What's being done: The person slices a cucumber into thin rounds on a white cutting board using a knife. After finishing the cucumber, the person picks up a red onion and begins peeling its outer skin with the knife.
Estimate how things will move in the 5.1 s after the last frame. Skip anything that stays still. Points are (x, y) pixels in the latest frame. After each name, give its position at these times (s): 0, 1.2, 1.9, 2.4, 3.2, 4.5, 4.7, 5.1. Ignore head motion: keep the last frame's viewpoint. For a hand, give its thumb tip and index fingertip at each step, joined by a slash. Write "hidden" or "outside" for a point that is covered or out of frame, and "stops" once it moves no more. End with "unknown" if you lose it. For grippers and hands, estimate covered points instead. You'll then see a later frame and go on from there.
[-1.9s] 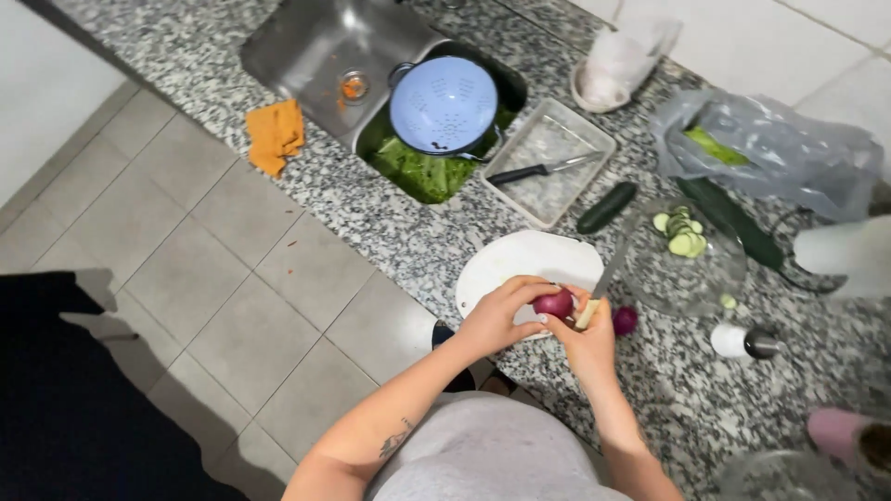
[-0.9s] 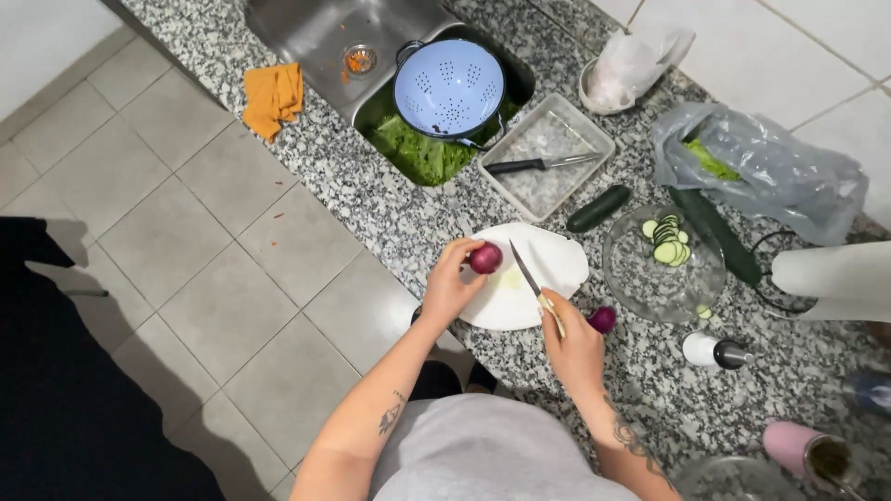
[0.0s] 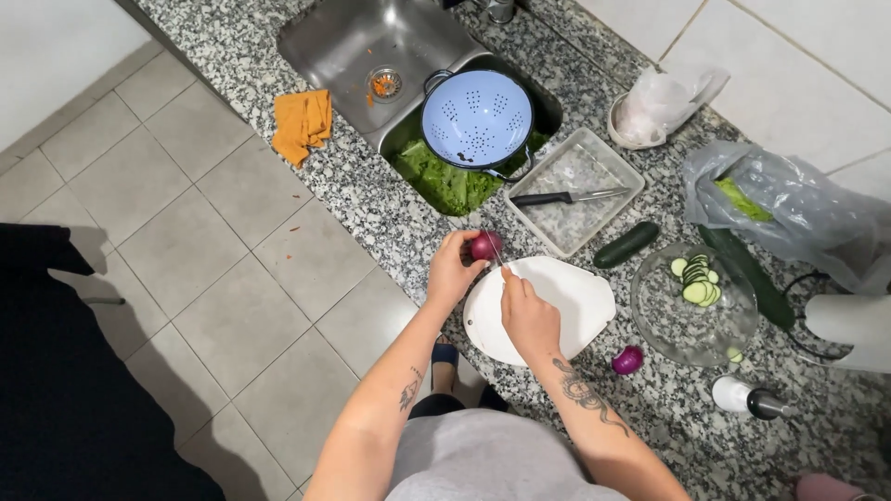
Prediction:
large red onion: (484, 246) (516, 283) (516, 279) (521, 279) (517, 288) (509, 282) stops
knife with cream handle: (503, 264) (537, 304) (530, 295) (532, 300) (527, 295) (523, 297) (522, 297) (531, 302)
left hand: (484, 262)/(477, 234) (520, 301)/(510, 274) (520, 298)/(509, 273) (520, 296)/(514, 271) (510, 306)/(527, 276) (505, 301)/(518, 268) (503, 305)/(518, 271) (508, 307)/(518, 279)
right hand: (509, 288)/(506, 277) (545, 333)/(543, 322) (534, 322)/(533, 311) (536, 326)/(535, 317) (532, 313)/(531, 303) (535, 318)/(529, 312) (536, 314)/(529, 305) (551, 321)/(545, 317)

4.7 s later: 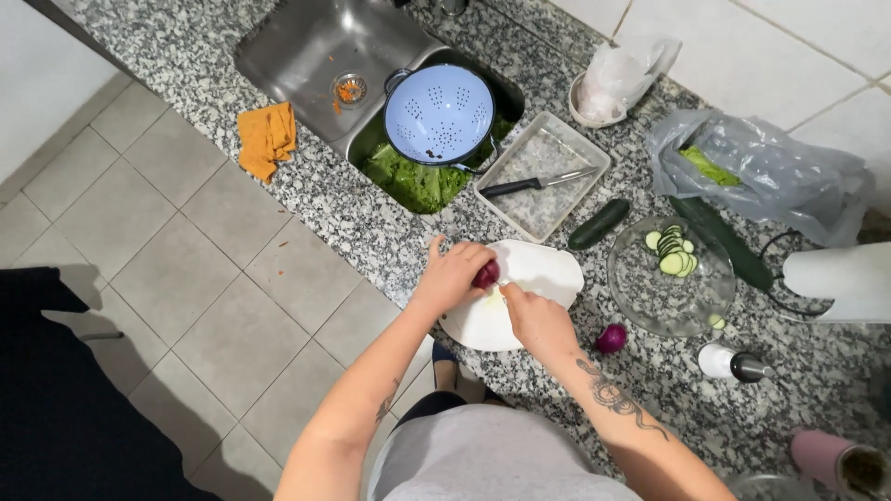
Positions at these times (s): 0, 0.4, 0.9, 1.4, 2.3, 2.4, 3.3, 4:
large red onion: (484, 273) (486, 277) (484, 278) (483, 275) (500, 286) stops
knife with cream handle: (498, 285) (507, 290) (495, 283) (504, 292) (522, 302) (523, 302) (521, 305) (515, 305)
left hand: (483, 296)/(494, 260) (488, 297)/(494, 268) (488, 298)/(493, 267) (488, 298)/(494, 265) (510, 310)/(512, 273) stops
right hand: (513, 301)/(507, 293) (528, 306)/(523, 303) (503, 295)/(502, 294) (520, 308)/(516, 305) (543, 321)/(537, 309) (553, 327)/(539, 311) (548, 330)/(531, 312) (537, 324)/(521, 306)

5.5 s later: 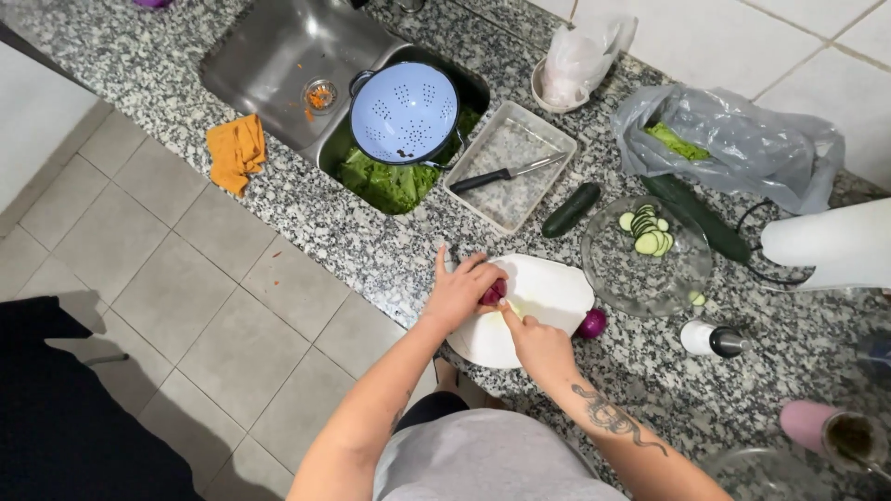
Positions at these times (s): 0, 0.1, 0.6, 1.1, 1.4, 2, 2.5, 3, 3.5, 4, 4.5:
large red onion: (493, 291) (494, 293) (491, 290) (481, 282) (487, 289) (483, 287) (481, 277) (526, 315) (605, 339) (604, 347) (539, 323)
knife with cream handle: (508, 306) (512, 310) (505, 308) (498, 303) (503, 308) (497, 308) (621, 321) (639, 346) (661, 336) (679, 364) (662, 345)
small purple onion: (592, 323) (592, 323) (592, 323) (592, 323) (592, 323) (592, 323) (595, 326) (636, 370) (688, 397) stops
red onion half: hidden hidden hidden hidden hidden hidden hidden hidden hidden (616, 367) (633, 346)
left hand: (494, 310)/(501, 278) (498, 313)/(504, 281) (496, 311)/(500, 280) (487, 306)/(490, 270) (493, 312)/(497, 276) (487, 313)/(493, 275) (491, 291)/(489, 261) (546, 319)/(534, 296) (604, 324)/(601, 318) (579, 317)/(587, 322) (520, 310)/(540, 321)
right hand: (524, 330)/(507, 308) (526, 332)/(508, 311) (524, 331)/(507, 309) (517, 328)/(500, 306) (524, 336)/(505, 312) (516, 333)/(499, 312) (604, 343)/(620, 345) (630, 381)/(648, 365) (606, 366)/(640, 354) (612, 388)/(654, 382) (624, 371)/(664, 354)

